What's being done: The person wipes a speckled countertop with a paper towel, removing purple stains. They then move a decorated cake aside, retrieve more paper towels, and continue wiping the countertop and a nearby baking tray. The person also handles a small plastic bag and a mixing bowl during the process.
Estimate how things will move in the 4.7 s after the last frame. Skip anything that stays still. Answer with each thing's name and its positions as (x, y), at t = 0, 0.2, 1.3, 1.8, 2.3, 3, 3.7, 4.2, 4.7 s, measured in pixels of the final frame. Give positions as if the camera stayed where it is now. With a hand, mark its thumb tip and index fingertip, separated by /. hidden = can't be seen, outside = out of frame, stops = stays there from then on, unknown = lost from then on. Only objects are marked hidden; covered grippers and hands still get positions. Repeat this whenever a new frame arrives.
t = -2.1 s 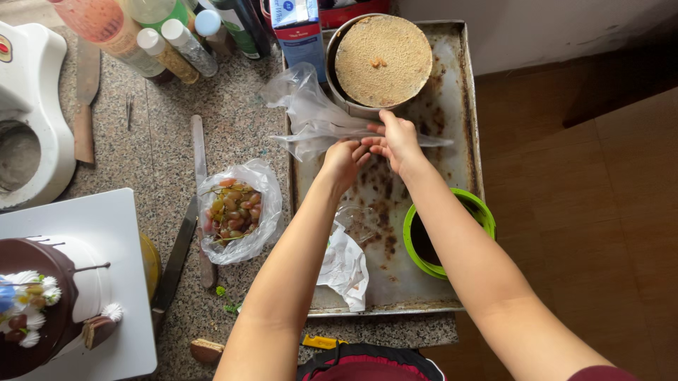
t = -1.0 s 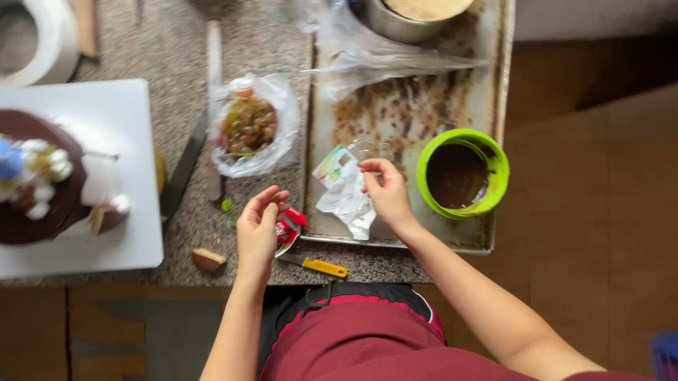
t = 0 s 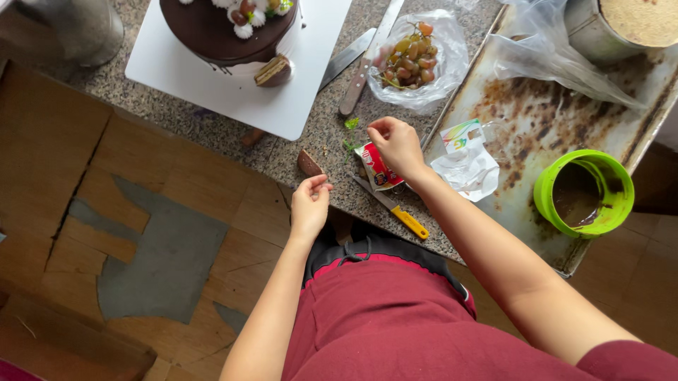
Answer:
small green leaf sprig: (351, 124) (346, 126) (126, 201) outside outside hidden hidden hidden hidden
left hand: (325, 188)/(325, 178) (325, 180)/(325, 171) (154, 223)/(150, 204) outside outside outside outside outside outside
right hand: (370, 129)/(371, 127) (341, 136)/(353, 136) (150, 210)/(150, 207) outside outside outside outside outside (40, 160)/(52, 148)

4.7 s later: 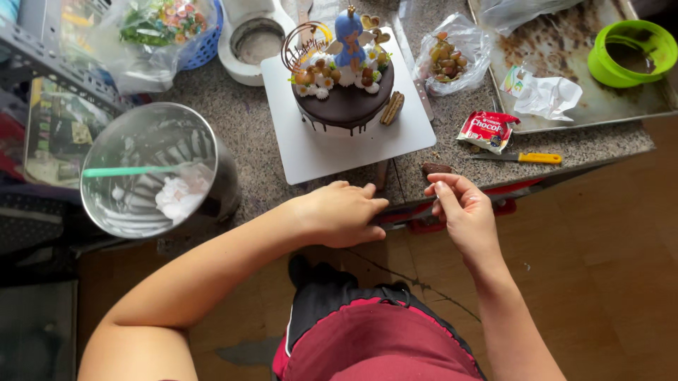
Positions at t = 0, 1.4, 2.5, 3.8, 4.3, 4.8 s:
red Choco Pie wrapper: (487, 130) (487, 130) (571, 89) (552, 106) (545, 110) (545, 108)
crumpled white paper towel: (548, 97) (548, 97) (548, 97) (548, 97) (558, 102) (585, 84)
left hand: (379, 238)/(378, 208) (514, 155)/(516, 150) (533, 133)/(526, 124) (582, 75)/(581, 70) (570, 91)/(563, 81) (569, 97)/(558, 86)
right hand: (438, 185)/(429, 179) (555, 143)/(552, 136) (597, 95)/(597, 99) (590, 104)/(590, 105) (581, 101)/(592, 80) (628, 68)/(622, 59)

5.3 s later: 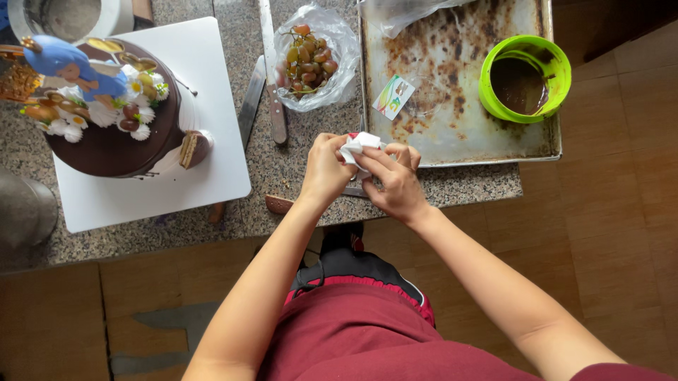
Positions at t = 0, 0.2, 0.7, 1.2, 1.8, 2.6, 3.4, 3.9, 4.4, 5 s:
red Choco Pie wrapper: (351, 144) (340, 155) (305, 192) (305, 186) (322, 175) (298, 106) (304, 111) (288, 131) (278, 152) (286, 149)
crumpled white paper towel: (363, 147) (356, 153) (308, 157) stops
small packet with green and white label: (393, 97) (393, 97) (393, 97) (379, 97) (383, 104) (292, 6) outside stops
long serrated knife with wooden handle: (271, 66) (271, 66) (271, 66) (271, 66) (271, 66) (271, 66) (271, 66) (277, 49) (271, 51) (270, 46)
left hand: (353, 161)/(353, 139) (343, 167)/(340, 142) (291, 204)/(287, 178) (293, 199)/(286, 173) (309, 188)/(303, 163) (275, 119)/(261, 97) (279, 109)/(267, 93) (270, 146)/(253, 133) (256, 174)/(240, 156) (257, 182)/(241, 160)
right hand: (364, 179)/(355, 154) (362, 182)/(354, 157) (338, 144)/(328, 134) (370, 115)/(386, 77) (373, 122)/(398, 80) (310, 2)/(311, 6) (268, 15)/(264, 13) (276, 111)/(281, 103) (274, 121)/(287, 98) (301, 141)/(302, 103)

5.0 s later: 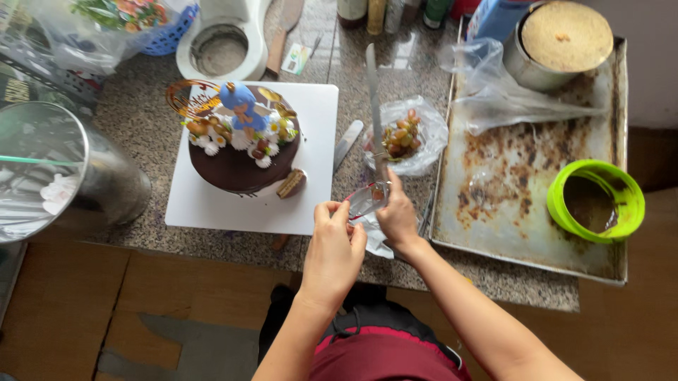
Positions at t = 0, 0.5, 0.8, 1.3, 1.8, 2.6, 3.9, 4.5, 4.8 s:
red Choco Pie wrapper: (367, 200) (372, 157) (367, 153) (376, 157) (392, 169) (404, 204) stops
long serrated knife with wooden handle: (376, 114) (329, 25) (317, 5) (295, 12) stops
metal icing spatula with wooden handle: (346, 146) (346, 146) (346, 146) (346, 146) (346, 146) (346, 146) (393, 121) (308, 20) (306, 25)
left hand: (359, 225)/(348, 203) (366, 172)/(352, 154) (365, 153)/(349, 136) (375, 156)/(364, 132) (409, 197)/(387, 168) (340, 236)/(338, 222) (423, 234)/(384, 188) (314, 245)/(305, 219) (276, 257)/(270, 235)
right hand: (381, 197)/(391, 166) (354, 74)/(355, 53) (316, 49)/(324, 27) (425, 109)/(421, 99) (398, 176)/(401, 158) (457, 199)/(451, 189) (405, 193)/(399, 167) (317, 43)/(313, 41) (309, 29)/(303, 23)

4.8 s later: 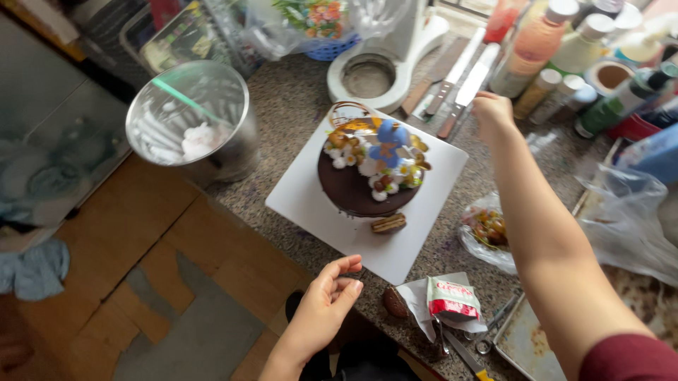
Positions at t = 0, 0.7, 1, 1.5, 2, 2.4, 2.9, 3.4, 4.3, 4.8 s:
wire mixer whisk: outside outside outside outside outside outside outside (268, 3) (208, 105) (223, 114)
steel mixing bowl with cream: (193, 119) (193, 119) (193, 119) (193, 119) (193, 119) (193, 119) (193, 119) (193, 119) (236, 99) (241, 98)
left hand: (359, 285)/(359, 261) (260, 79)/(275, 66) outside outside outside outside outside outside (206, 63)/(205, 60) (201, 69)/(198, 64)
right hand: (474, 100)/(470, 92) (356, 17)/(363, 3) outside outside outside outside outside outside (195, 106)/(203, 76) (205, 115)/(211, 95)

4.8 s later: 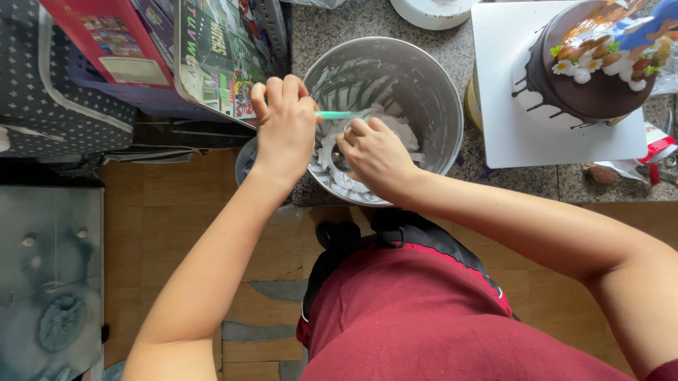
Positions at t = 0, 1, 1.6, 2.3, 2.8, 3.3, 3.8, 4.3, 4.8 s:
wire mixer whisk: (355, 153) outside stops
steel mixing bowl with cream: (381, 121) (374, 127) (418, 200) outside outside outside outside outside outside
left hand: (321, 117)/(313, 113) (297, 129)/(302, 143) (374, 170)/(360, 190) outside outside outside outside outside outside
right hand: (351, 169)/(348, 140) (472, 87)/(465, 107) (584, 182)/(546, 190) outside outside outside outside outside outside

